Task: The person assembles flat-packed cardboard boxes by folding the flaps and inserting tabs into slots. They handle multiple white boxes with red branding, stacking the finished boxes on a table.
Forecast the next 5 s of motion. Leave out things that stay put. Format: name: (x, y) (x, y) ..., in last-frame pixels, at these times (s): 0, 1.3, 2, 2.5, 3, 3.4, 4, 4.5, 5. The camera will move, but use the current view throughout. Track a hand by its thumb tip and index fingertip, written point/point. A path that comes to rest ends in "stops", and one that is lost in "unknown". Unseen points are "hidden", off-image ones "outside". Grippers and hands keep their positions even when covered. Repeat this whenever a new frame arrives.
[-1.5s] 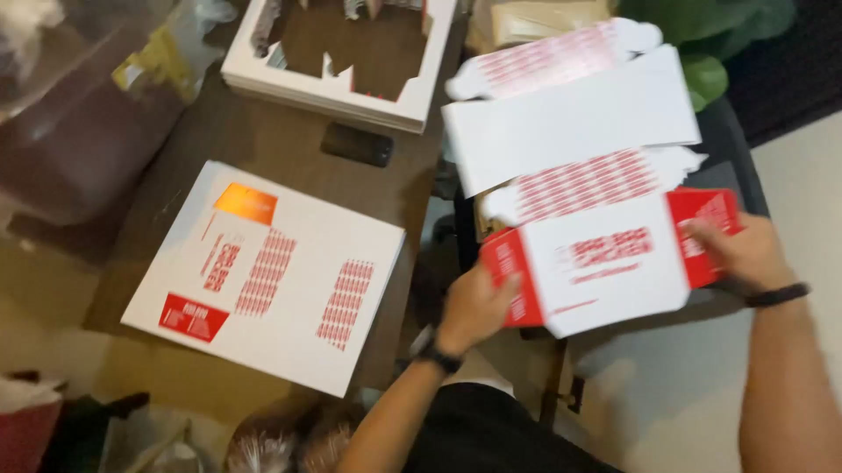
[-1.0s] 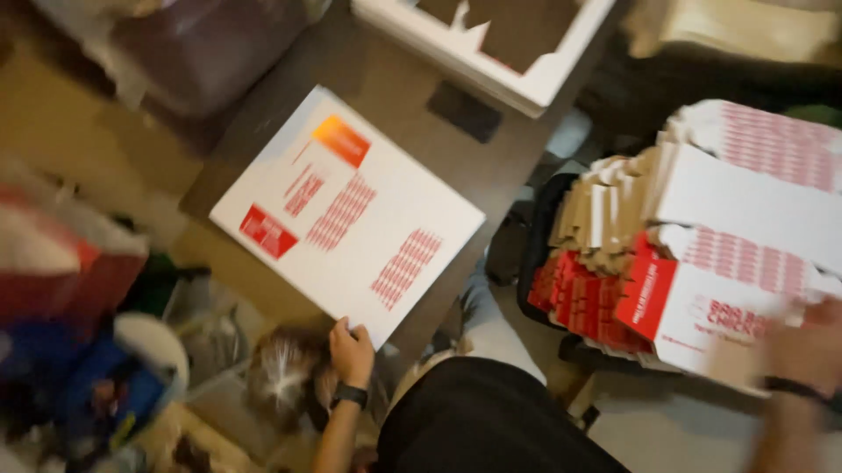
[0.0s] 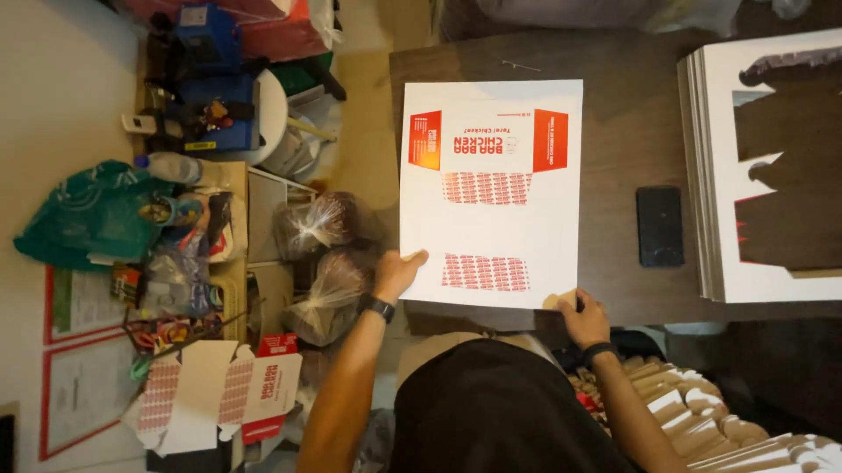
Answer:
bunch of printed die-cut box sheets: (491, 194) (436, 285) (464, 241) (437, 243) (421, 231) (415, 218) (400, 198) (444, 215) (485, 238)
left hand: (430, 255)/(413, 263) (329, 306)/(296, 285) (373, 286)/(360, 291) (400, 282)/(388, 286) (399, 267)/(390, 277) (402, 272)/(386, 281) (406, 306)/(394, 303) (400, 278)/(390, 279) (442, 333)/(447, 314)
right hand: (558, 300)/(577, 290) (707, 260)/(700, 209) (586, 176)/(599, 181) (483, 243)/(492, 252) (408, 289)/(429, 298) (408, 291)/(427, 295) (402, 289)/(416, 295) (436, 279)/(439, 279) (484, 367)/(466, 360)

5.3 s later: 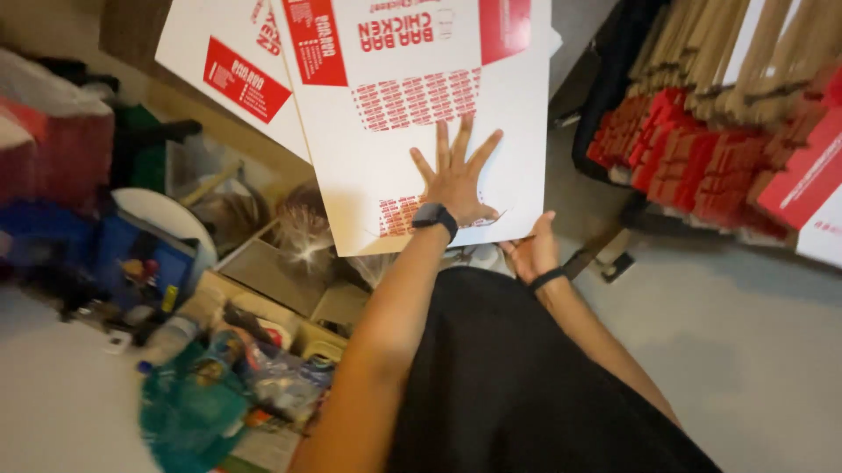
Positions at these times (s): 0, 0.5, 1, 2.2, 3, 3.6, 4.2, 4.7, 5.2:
bunch of printed die-cut box sheets: (418, 102) (412, 103) (417, 102) (421, 105) (416, 107) (419, 109) (423, 109) (434, 122) (452, 101)
left hand: (492, 215)/(498, 131) (496, 215)/(497, 127) (494, 196)/(483, 124) (519, 168)/(447, 99) (511, 163)/(447, 99) (477, 211)/(478, 134) (339, 204)/(330, 208) (375, 214)/(358, 214) (400, 207)/(397, 211)
right hand: (552, 204)/(522, 204) (552, 211)/(537, 212) (529, 188)/(539, 179) (521, 186)/(532, 185) (498, 177)/(514, 185) (498, 224)/(518, 243) (545, 193)/(557, 180) (378, 236)/(400, 234) (417, 186)/(428, 186)

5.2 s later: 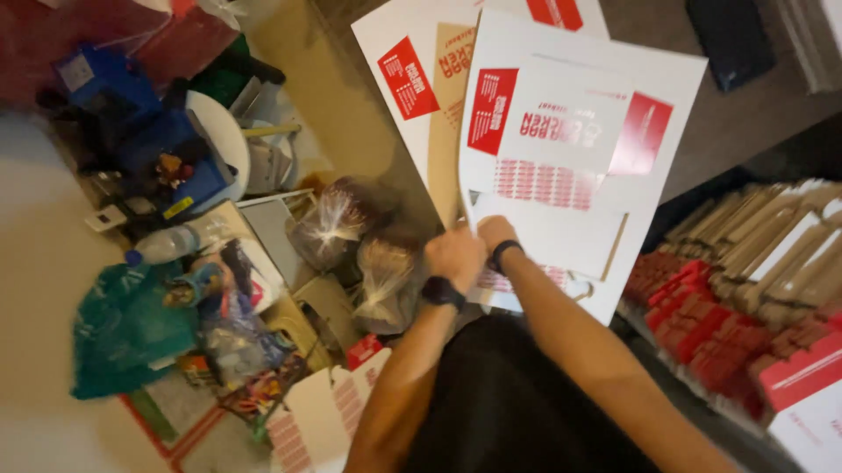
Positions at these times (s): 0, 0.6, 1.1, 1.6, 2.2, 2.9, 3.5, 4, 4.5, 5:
bunch of printed die-cut box sheets: (553, 181) (552, 182) (554, 179) (551, 183) (551, 187) (534, 238) (553, 285) (537, 155) (534, 142) (533, 153)
left hand: (477, 238)/(468, 241) (484, 271)/(470, 271) (484, 282)/(466, 272) (468, 284)/(452, 281) (440, 295)/(474, 283) (481, 290)/(451, 286) (471, 311)/(463, 302) (471, 237)/(457, 241) (467, 240)/(455, 255) (468, 262)/(455, 269)
right hand: (476, 230)/(483, 234) (458, 277)/(484, 284) (467, 270)/(485, 272) (518, 286)/(512, 275) (555, 311)/(553, 286) (594, 295)/(581, 284) (716, 449)/(574, 286) (551, 119)/(567, 82) (474, 263)/(487, 264) (466, 267)/(489, 266)

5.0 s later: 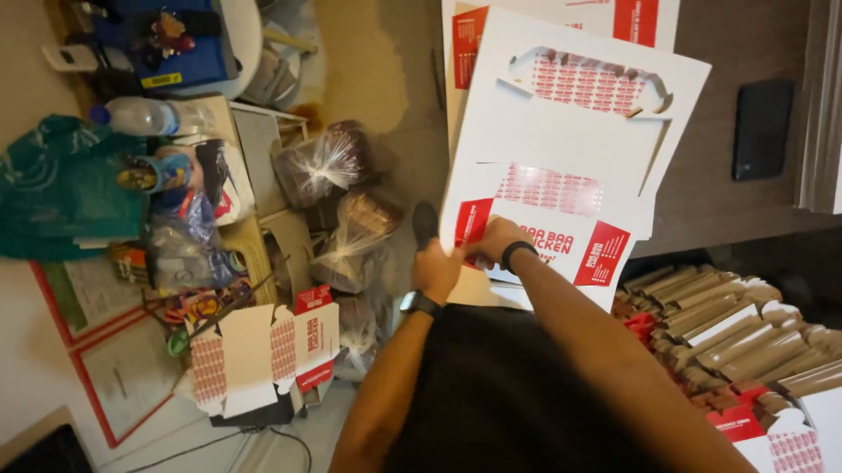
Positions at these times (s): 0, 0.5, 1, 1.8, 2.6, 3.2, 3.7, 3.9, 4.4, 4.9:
bunch of printed die-cut box sheets: (559, 171) (563, 164) (541, 173) (536, 168) (539, 167) (539, 159) (542, 167) (537, 164) (531, 171) (523, 168)
left hand: (458, 249)/(442, 252) (465, 250)/(449, 250) (428, 216)/(414, 166) (554, 267)/(583, 209) (555, 255)/(586, 178) (565, 255)/(588, 177) (557, 244)/(592, 178) (585, 194)/(591, 153) (604, 186)/(603, 131) (578, 213)/(593, 152)
right hand: (459, 254)/(480, 260) (470, 244)/(482, 243) (591, 280)/(591, 293) (555, 303)/(550, 323) (631, 218)/(594, 234) (597, 224)/(587, 237) (596, 227)/(593, 232) (590, 225)/(588, 228) (586, 226)/(598, 231) (560, 235)/(571, 242)

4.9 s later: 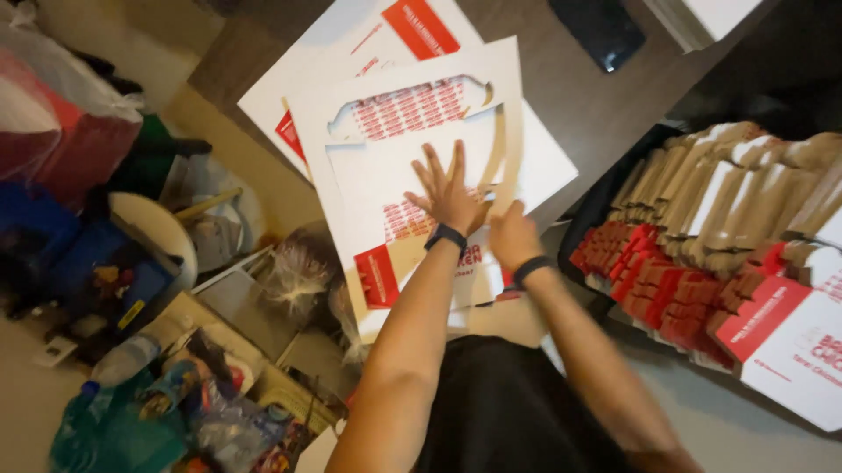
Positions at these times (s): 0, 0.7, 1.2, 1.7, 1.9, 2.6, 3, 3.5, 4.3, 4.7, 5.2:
bunch of printed die-cut box sheets: (418, 191) (419, 193) (434, 185) (451, 181) (446, 181) (443, 185) (452, 180) (444, 183) (443, 180) (428, 180) (428, 180)
bunch of white cardboard offcut frames: hidden (411, 182) (431, 187) (445, 184) (436, 185) (437, 181) (450, 175) (439, 179) (441, 182) (446, 207) (459, 211)
left hand: (489, 196)/(458, 141) (469, 191)/(460, 142) (357, 234)/(334, 226) (371, 219)/(357, 220) (356, 213)/(346, 214) (354, 204)/(344, 211) (380, 214)/(371, 218) (363, 232)/(351, 238) (376, 252)/(366, 255) (398, 274)/(400, 287) (435, 288)/(437, 305)
right hand: (495, 220)/(511, 216) (483, 248)/(502, 244) (517, 212)/(528, 208) (361, 195)/(377, 213) (370, 199)/(386, 225) (357, 219)/(382, 240) (376, 213)/(387, 228) (382, 274)/(407, 271) (402, 259)/(404, 243) (503, 217)/(525, 157) (526, 229)/(520, 178)

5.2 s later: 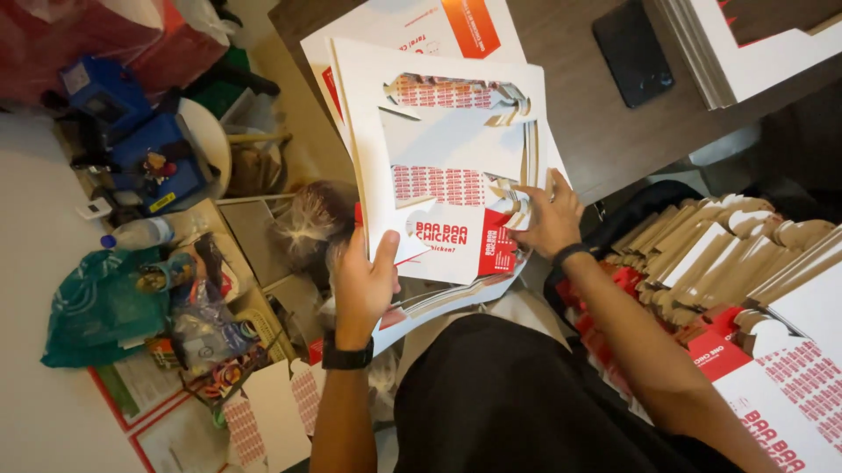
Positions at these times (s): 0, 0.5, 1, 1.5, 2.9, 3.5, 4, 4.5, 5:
bunch of white cardboard offcut frames: (447, 191) (460, 227) (484, 185) outside outside outside outside outside outside
left hand: (392, 233)/(391, 250) (371, 228)/(370, 219) (328, 213)/(329, 153) (562, 68)/(529, 54) outside outside outside outside (431, 224)/(393, 219)
right hand: (512, 237)/(520, 189) (557, 262)/(572, 206) (656, 274)/(675, 181) outside outside outside outside outside outside

